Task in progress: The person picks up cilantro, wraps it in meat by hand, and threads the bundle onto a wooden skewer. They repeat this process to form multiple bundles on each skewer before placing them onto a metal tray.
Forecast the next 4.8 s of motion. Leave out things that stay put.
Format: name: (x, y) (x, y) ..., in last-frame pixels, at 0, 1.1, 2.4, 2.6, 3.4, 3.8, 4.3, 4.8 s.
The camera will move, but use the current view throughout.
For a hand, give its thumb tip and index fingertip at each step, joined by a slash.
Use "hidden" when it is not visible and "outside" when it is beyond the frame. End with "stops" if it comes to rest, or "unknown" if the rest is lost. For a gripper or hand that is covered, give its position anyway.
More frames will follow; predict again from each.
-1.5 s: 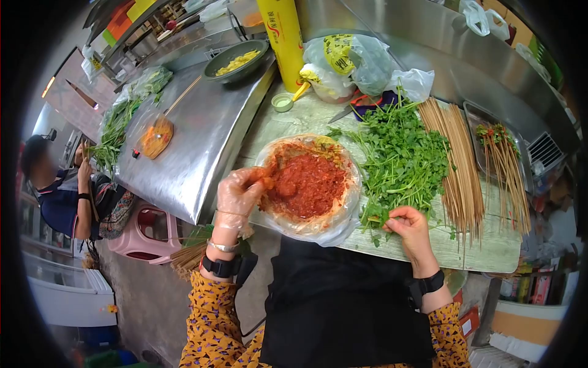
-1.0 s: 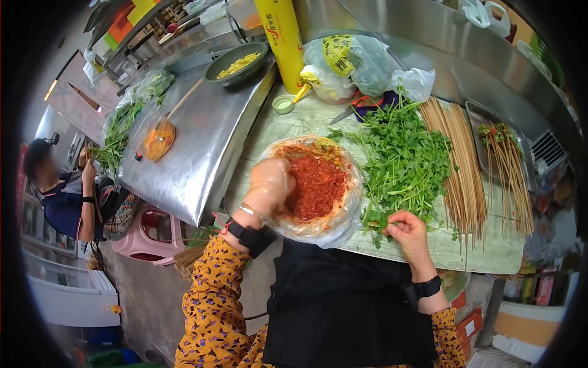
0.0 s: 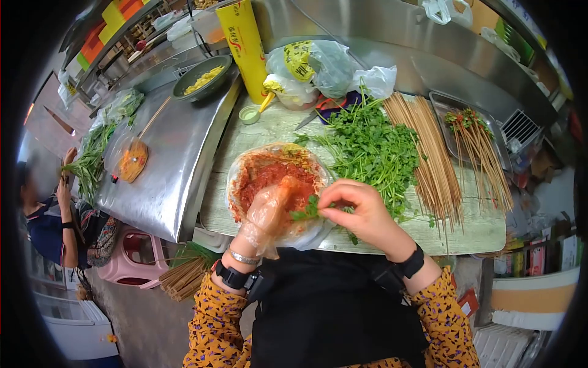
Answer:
cilantro sprig: (308, 211) (313, 191) (304, 180) (295, 166) (314, 197) (314, 193) (321, 193) (313, 190)
piece of red marinated meat: (289, 187) (303, 200) (289, 193) (289, 181) (304, 205) (309, 208) (315, 211) (310, 207)
pair of wooden skewers: hidden hidden (448, 111) (428, 139) (404, 177) (406, 173) (429, 166) (443, 168)
left hand: (286, 187)/(298, 183) (300, 204)/(304, 193) (293, 194)/(293, 183) (285, 185)/(282, 173) (299, 211)/(303, 197) (304, 213)/(304, 192) (304, 212)/(310, 200) (295, 207)/(300, 197)
right hand: (327, 213)/(328, 207) (416, 145)/(419, 141) (434, 152)/(432, 156) (410, 151)/(402, 150) (379, 170)/(367, 172) (376, 172)/(367, 176) (373, 173)/(365, 178) (381, 177)/(370, 181)

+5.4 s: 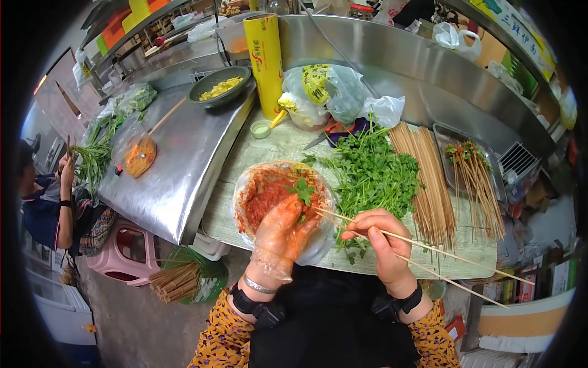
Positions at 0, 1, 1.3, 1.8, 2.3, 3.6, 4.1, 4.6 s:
cilantro sprig: (302, 191) (298, 193) (295, 194) (285, 189) (471, 126) hidden hidden hidden
piece of red marinated meat: (308, 209) (298, 210) (295, 210) (283, 202) (468, 130) hidden hidden hidden
pair of wooden skewers: (418, 253) (375, 289) (375, 290) (368, 267) (488, 181) hidden hidden hidden
cilantro sprig: hidden hidden hidden hidden hidden (394, 116) (442, 127) (390, 182)
left hand: (292, 212)/(294, 198) (293, 208)/(289, 196) (289, 207)/(287, 198) (278, 202)/(274, 191) (265, 199)/(263, 185) (270, 202)/(272, 191) stops
right hand: (373, 229)/(359, 226) (333, 242)/(327, 231) (321, 236)/(316, 224) (328, 239)/(327, 231) (490, 174)/(485, 166) (413, 100)/(409, 100) (469, 130)/(464, 123) (414, 192)/(415, 188)

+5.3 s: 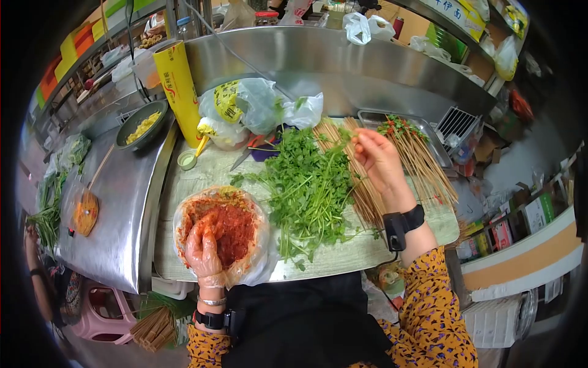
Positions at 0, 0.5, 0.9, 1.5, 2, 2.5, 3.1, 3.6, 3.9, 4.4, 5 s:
cilantro sprig: (338, 143) (323, 152) (312, 137) (286, 215) (281, 214) (280, 224) (278, 234) (275, 250) (290, 250) (294, 252) (295, 253)
left hand: (209, 233)/(206, 220) (208, 233)/(207, 221) (210, 233)/(208, 221) (281, 224)/(279, 210) (254, 225)/(254, 219) (260, 232)/(259, 224) (266, 248)/(265, 235) (263, 260)/(263, 251) (206, 254)/(204, 244) (203, 240)/(199, 240) (208, 232)/(213, 220)
right hand: (364, 135)/(357, 133) (352, 145)/(350, 145) (355, 147)/(352, 148) (296, 207)/(299, 207) (305, 199)/(303, 189) (285, 230)/(280, 220) (283, 234)/(282, 226) (279, 250)/(277, 243) (301, 247)/(300, 241) stops

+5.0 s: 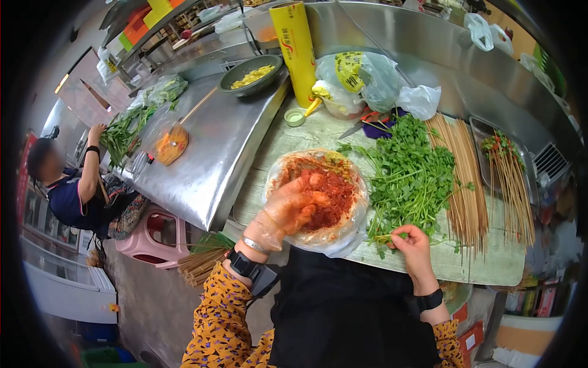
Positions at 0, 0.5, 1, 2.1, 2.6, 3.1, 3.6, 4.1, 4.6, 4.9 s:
cilantro sprig: (382, 239) (382, 239) (383, 241) (338, 210) (340, 199) stops
piece of red marinated meat: (314, 185) (308, 180) (306, 187) (332, 214) (330, 203) stops
pair of wooden skewers: hidden hidden hidden hidden hidden hidden hidden (473, 158) (471, 171) (471, 171)
left hand: (308, 192)/(316, 181) (306, 186)/(311, 174) (311, 190)/(316, 182) (331, 212)/(339, 206) (329, 207)/(333, 196) stops
right hand: (394, 237)/(394, 233) (394, 237)/(395, 233) (392, 241)/(392, 237) (348, 214)/(349, 210) (465, 166)/(464, 164) (445, 184)/(448, 175) (458, 176)/(461, 174) (468, 185)/(469, 187) (465, 193)/(468, 199) (463, 193)/(467, 200)

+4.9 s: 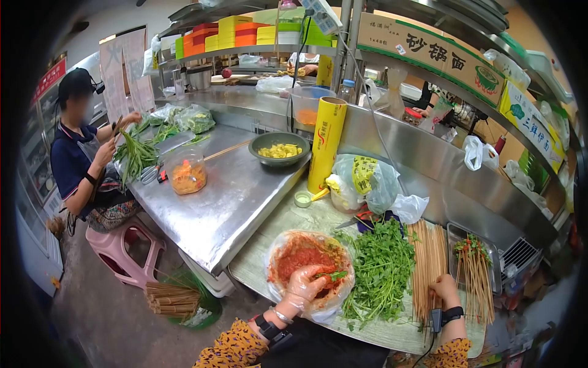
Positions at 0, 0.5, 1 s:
right hand: (431, 285)/(434, 290) (432, 284)/(434, 289) (434, 273)/(431, 274)

